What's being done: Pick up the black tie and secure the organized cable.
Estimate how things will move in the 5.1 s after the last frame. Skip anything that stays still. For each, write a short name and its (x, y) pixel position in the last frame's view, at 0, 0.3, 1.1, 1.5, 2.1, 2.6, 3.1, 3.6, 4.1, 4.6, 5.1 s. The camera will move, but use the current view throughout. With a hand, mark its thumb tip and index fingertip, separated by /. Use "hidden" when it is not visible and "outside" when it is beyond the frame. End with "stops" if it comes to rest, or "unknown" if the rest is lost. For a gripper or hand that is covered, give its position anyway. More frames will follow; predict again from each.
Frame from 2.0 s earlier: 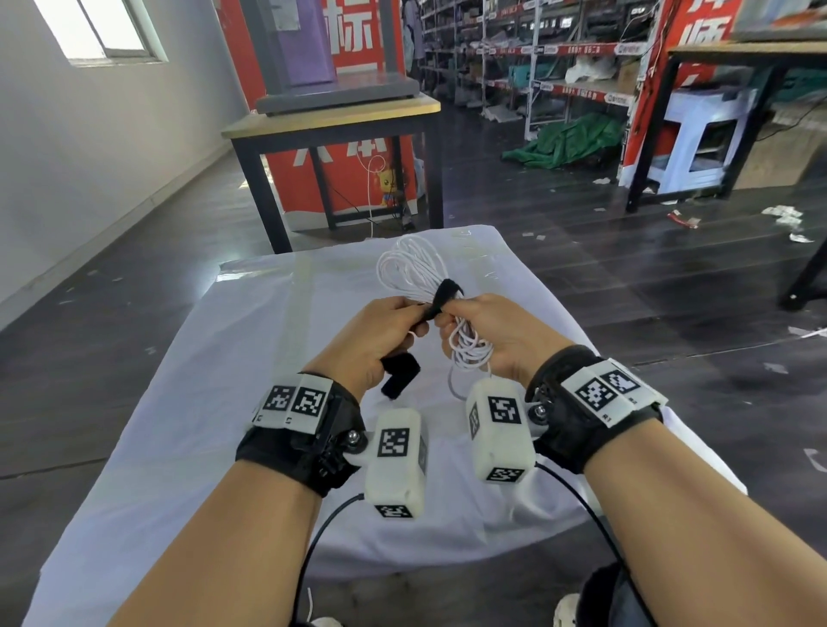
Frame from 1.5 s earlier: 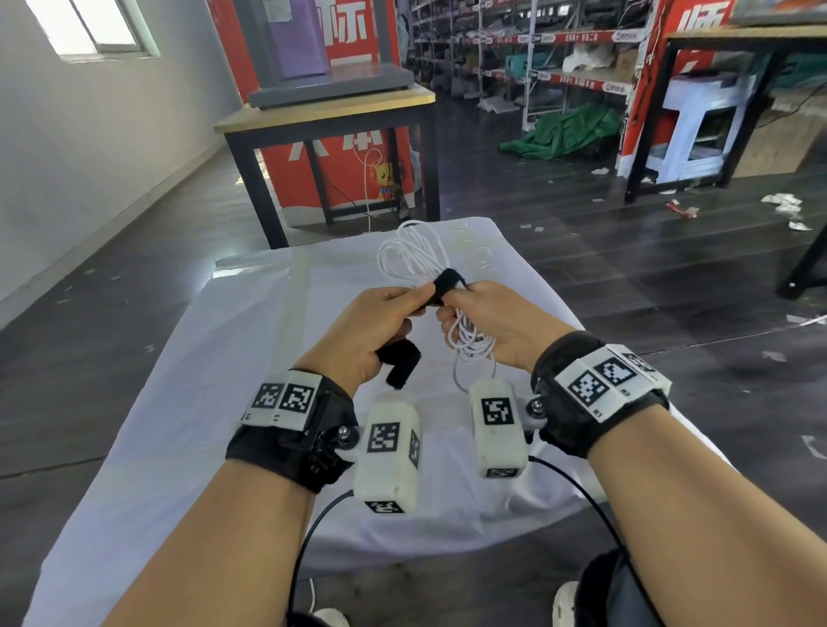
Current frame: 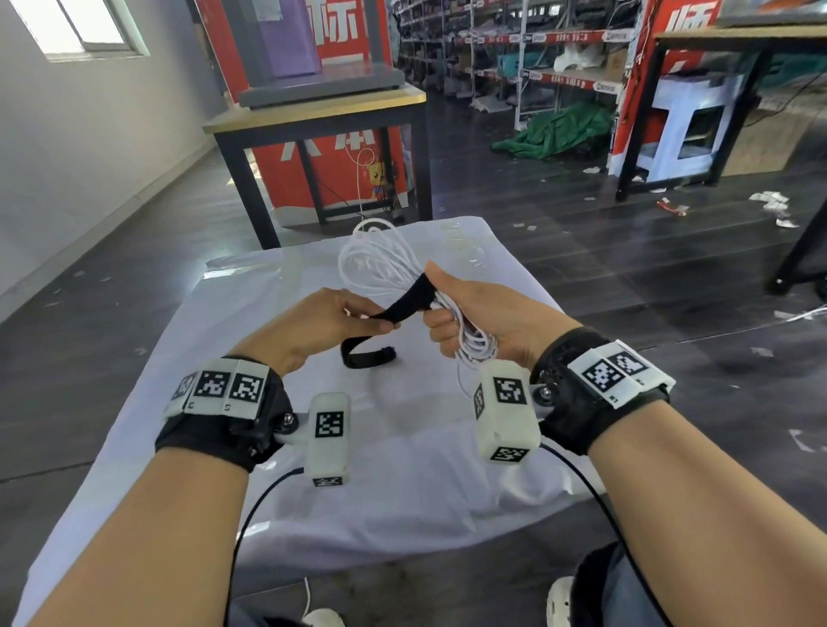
coiled white cable: (411, 284) (388, 321) (371, 362) (459, 332) (459, 335) (441, 313) (426, 295) (430, 289) (401, 287) (366, 355) (358, 361)
black velcro tie: (401, 310) (401, 332) (395, 309) (408, 272) (411, 288) (418, 311) (419, 322) (412, 336) (396, 326) (383, 348) (395, 322)
left hand: (396, 326)/(397, 321) (373, 335)/(382, 329) (394, 285)/(409, 274) (393, 268)/(408, 250) (394, 270)/(410, 274) (417, 285)/(421, 294) (423, 325)/(427, 333) (425, 318)/(432, 331) (396, 340)/(398, 341) (334, 321)/(359, 318) (393, 282)/(411, 261)
right hand: (423, 263)/(433, 302) (400, 306)/(408, 335) (383, 370)/(404, 376) (419, 301)/(425, 331) (425, 303)/(425, 331) (433, 305)/(438, 325) (440, 298)/(448, 308) (432, 283)/(444, 302) (417, 278)/(423, 306) (382, 356)/(402, 366) (381, 370)/(399, 369)

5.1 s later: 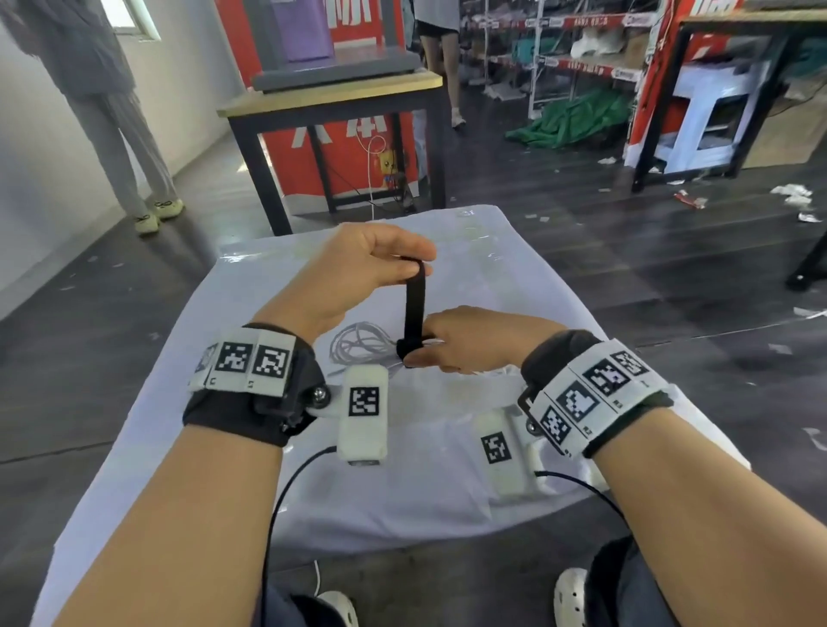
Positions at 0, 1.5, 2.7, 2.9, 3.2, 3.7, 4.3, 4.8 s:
coiled white cable: (375, 346) (455, 268) (410, 295) (392, 312) (389, 329) (388, 330) (451, 312) (454, 304)
black velcro tie: (413, 308) (447, 284) (426, 300) (413, 308) (408, 318) (404, 311) (433, 286) (434, 292)
left hand: (413, 267)/(431, 247) (428, 264)/(438, 278) (334, 265)/(345, 250) (365, 248)/(381, 248) (379, 292)/(386, 263) (392, 285)/(395, 286) (420, 268)/(429, 268) (419, 298)/(431, 286)
right hand: (399, 356)/(416, 356) (462, 260)/(464, 281) (428, 282)/(423, 314) (415, 306)/(406, 314) (408, 319)/(402, 324) (401, 324)/(416, 314) (432, 284)/(434, 305) (438, 273)/(432, 308)

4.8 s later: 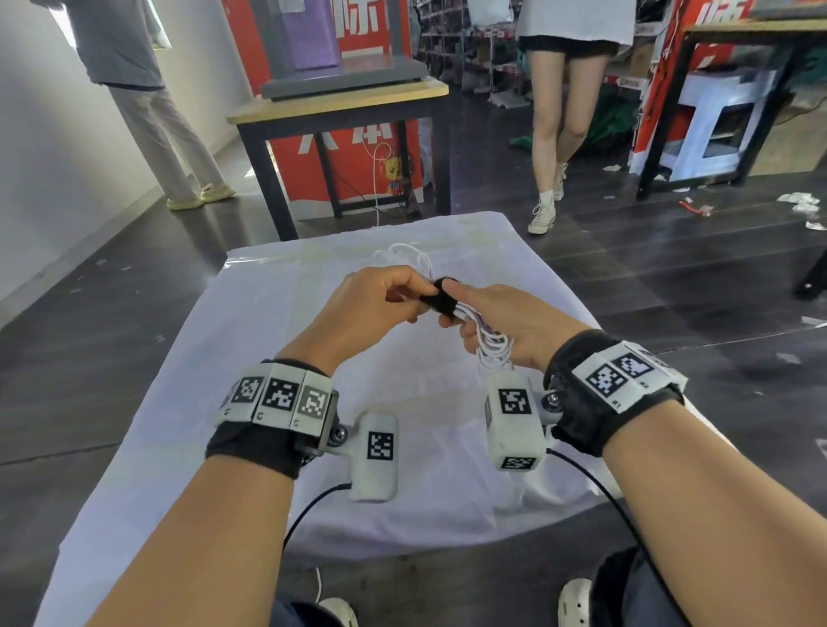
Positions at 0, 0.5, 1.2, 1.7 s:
coiled white cable: (460, 312) (438, 292) (403, 291) (406, 304)
black velcro tie: (441, 299) (438, 290) (402, 290) (394, 302)
left hand: (426, 305)/(438, 294) (432, 285)/(436, 305) (389, 274)/(387, 294) (371, 290)/(359, 292)
right hand: (445, 280)/(438, 315) (440, 273)/(437, 309) (443, 302)/(434, 297) (445, 283)/(437, 281)

